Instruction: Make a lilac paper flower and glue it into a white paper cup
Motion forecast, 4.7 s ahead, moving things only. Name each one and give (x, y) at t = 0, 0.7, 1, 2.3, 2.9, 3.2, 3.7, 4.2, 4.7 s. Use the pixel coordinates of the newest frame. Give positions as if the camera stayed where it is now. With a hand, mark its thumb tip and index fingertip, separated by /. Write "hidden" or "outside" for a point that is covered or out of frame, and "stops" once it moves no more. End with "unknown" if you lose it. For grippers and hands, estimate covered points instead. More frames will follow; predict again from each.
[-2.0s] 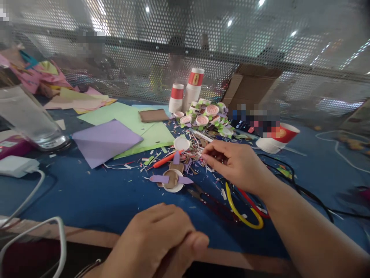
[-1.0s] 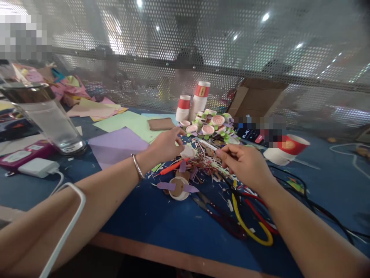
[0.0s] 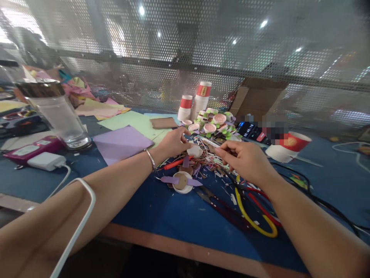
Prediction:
plain white paper cup base: (195, 151) (192, 141) (186, 134) (210, 176) stops
left hand: (191, 145)/(190, 136) (186, 137)/(188, 127) (182, 131)/(183, 123) (188, 132)/(181, 141) (178, 162)/(181, 154) (179, 163)/(180, 156) (178, 153)/(178, 148) (184, 192)/(187, 173) (180, 187)/(186, 171)
right hand: (214, 150)/(220, 158) (212, 151)/(219, 159) (213, 151)/(219, 159) (214, 151)/(222, 159) (219, 150)/(224, 158) (219, 150)/(224, 158) (218, 151)/(224, 159) (218, 151)/(224, 159) (210, 168)/(213, 171)

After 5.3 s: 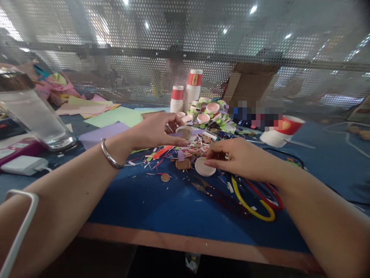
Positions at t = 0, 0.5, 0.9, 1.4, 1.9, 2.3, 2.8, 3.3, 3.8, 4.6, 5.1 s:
plain white paper cup base: (205, 166) (200, 165) (196, 159) (194, 158) (194, 153) (195, 146) (200, 139) (210, 135) (205, 143) (200, 150) (200, 152)
white cup base with lilac strip and cardboard: (183, 134) (184, 133) (191, 137) (189, 138) (190, 138) (189, 132) (192, 129) (187, 137) (195, 145) (191, 147) (192, 148)
left hand: (188, 145)/(184, 131) (190, 142)/(183, 129) (200, 145)/(191, 131) (198, 145)/(190, 133) (200, 145)/(190, 133) (199, 135)/(189, 129) (201, 132)/(190, 126) (191, 149)/(189, 134) (197, 159)/(198, 138) (194, 161)/(198, 149) (196, 164)/(199, 152)
right hand: (205, 163)/(210, 165) (205, 171)/(210, 173) (201, 158)/(207, 163) (200, 154)/(202, 153) (201, 152)/(200, 148) (196, 152)/(200, 138) (196, 151)/(201, 134) (208, 145)/(211, 127) (207, 152)/(205, 133) (204, 157)/(195, 142) (204, 161)/(196, 144)

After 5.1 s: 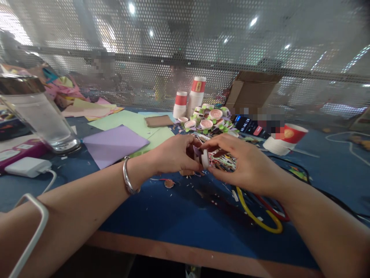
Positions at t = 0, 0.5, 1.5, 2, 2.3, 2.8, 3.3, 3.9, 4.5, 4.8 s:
plain white paper cup base: (205, 158) (206, 159) (205, 161) (207, 153) (208, 151) (208, 150) (210, 148) (210, 149) (208, 150) (207, 151)
white cup base with lilac strip and cardboard: (197, 154) (196, 155) (197, 157) (199, 149) (200, 145) (201, 144) (204, 148) (203, 150) (202, 152) (201, 154)
left hand: (201, 171)/(204, 158) (201, 172)/(206, 161) (202, 173)/(203, 157) (206, 163)/(204, 148) (207, 161)/(205, 150) (212, 156)/(207, 149) (210, 149)/(207, 144) (206, 145)/(207, 143) (204, 148)/(208, 144) (203, 147)/(205, 141)
right hand: (209, 167)/(201, 151) (210, 169)/(202, 152) (211, 171)/(201, 155) (210, 165)/(204, 148) (210, 164)/(205, 146) (212, 163)/(205, 143) (212, 159)/(206, 140) (211, 157)/(206, 141) (210, 158)/(205, 144) (208, 159)/(204, 144)

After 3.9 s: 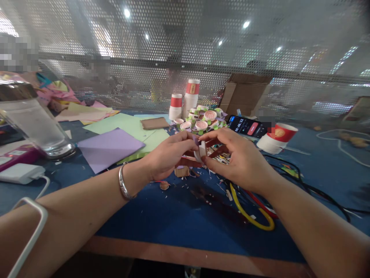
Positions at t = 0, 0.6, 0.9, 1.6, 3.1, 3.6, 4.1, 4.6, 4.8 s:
plain white paper cup base: (203, 150) (201, 151) (201, 152) (208, 147) (207, 145) (207, 143) (207, 144) (208, 153) (209, 154)
left hand: (199, 146)/(199, 145) (198, 150)/(201, 145) (196, 148)/(198, 142) (206, 155)/(204, 143) (202, 159)/(202, 148) (199, 157)/(206, 138) (200, 159)/(209, 127) (199, 161)/(210, 137) (199, 163)/(205, 147)
right hand: (204, 158)/(199, 143) (203, 159)/(198, 145) (202, 160)/(197, 145) (204, 152)/(207, 140) (205, 155)/(205, 138) (202, 155)/(207, 135) (201, 155)/(207, 136) (211, 140)/(211, 143) (212, 140)/(211, 145)

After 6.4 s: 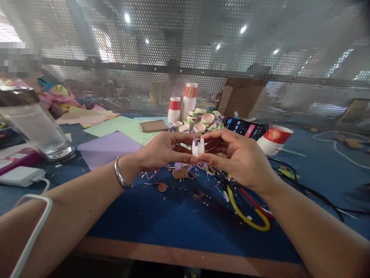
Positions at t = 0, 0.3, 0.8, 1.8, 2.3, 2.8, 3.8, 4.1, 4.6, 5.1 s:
plain white paper cup base: (201, 147) (201, 146) (200, 145) (201, 145) (202, 146) (201, 146) (199, 156) (200, 141) (200, 149) (200, 154)
left hand: (198, 162)/(208, 142) (199, 160)/(206, 147) (198, 159)/(206, 141) (199, 160)/(207, 137) (199, 157)/(207, 138) (199, 155)/(206, 141) (197, 155)/(202, 151) (201, 153)/(200, 134) (203, 151)/(201, 142) (203, 152)/(200, 151)
right hand: (199, 160)/(202, 143) (198, 159)/(201, 145) (198, 159)/(199, 142) (200, 156)/(200, 140) (200, 159)/(201, 141) (199, 160)/(201, 142) (204, 145)/(204, 145) (199, 150)/(203, 146) (202, 149)/(208, 155) (199, 153)/(205, 156)

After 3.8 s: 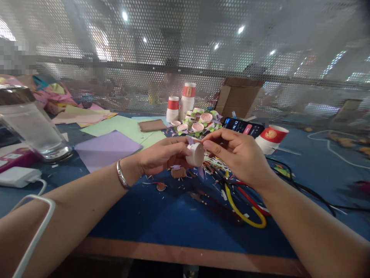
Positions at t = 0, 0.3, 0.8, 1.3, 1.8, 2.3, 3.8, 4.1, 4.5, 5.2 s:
plain white paper cup base: (197, 155) (198, 140) (199, 149) (199, 154) (197, 145) (194, 143) (189, 138) (198, 139) (203, 143) (203, 142)
white cup base with lilac strip and cardboard: (190, 152) (192, 140) (195, 144) (194, 147) (193, 143) (187, 141) (183, 134) (191, 136) (197, 139) (197, 139)
left hand: (196, 154)/(200, 151) (199, 153)/(199, 134) (201, 150)/(200, 141) (202, 151)/(198, 150) (199, 148)/(196, 144) (188, 146)/(198, 129) (194, 140)/(194, 131) (203, 142)/(205, 131) (212, 147)/(216, 141) (199, 150)/(211, 127)
right hand: (203, 144)/(203, 145) (197, 149)/(202, 146) (201, 148)/(207, 154) (197, 152)/(204, 156) (197, 151)/(200, 154) (206, 139)/(205, 141) (205, 144)/(207, 138) (197, 153)/(202, 136) (200, 149)/(209, 139) (195, 155)/(203, 136)

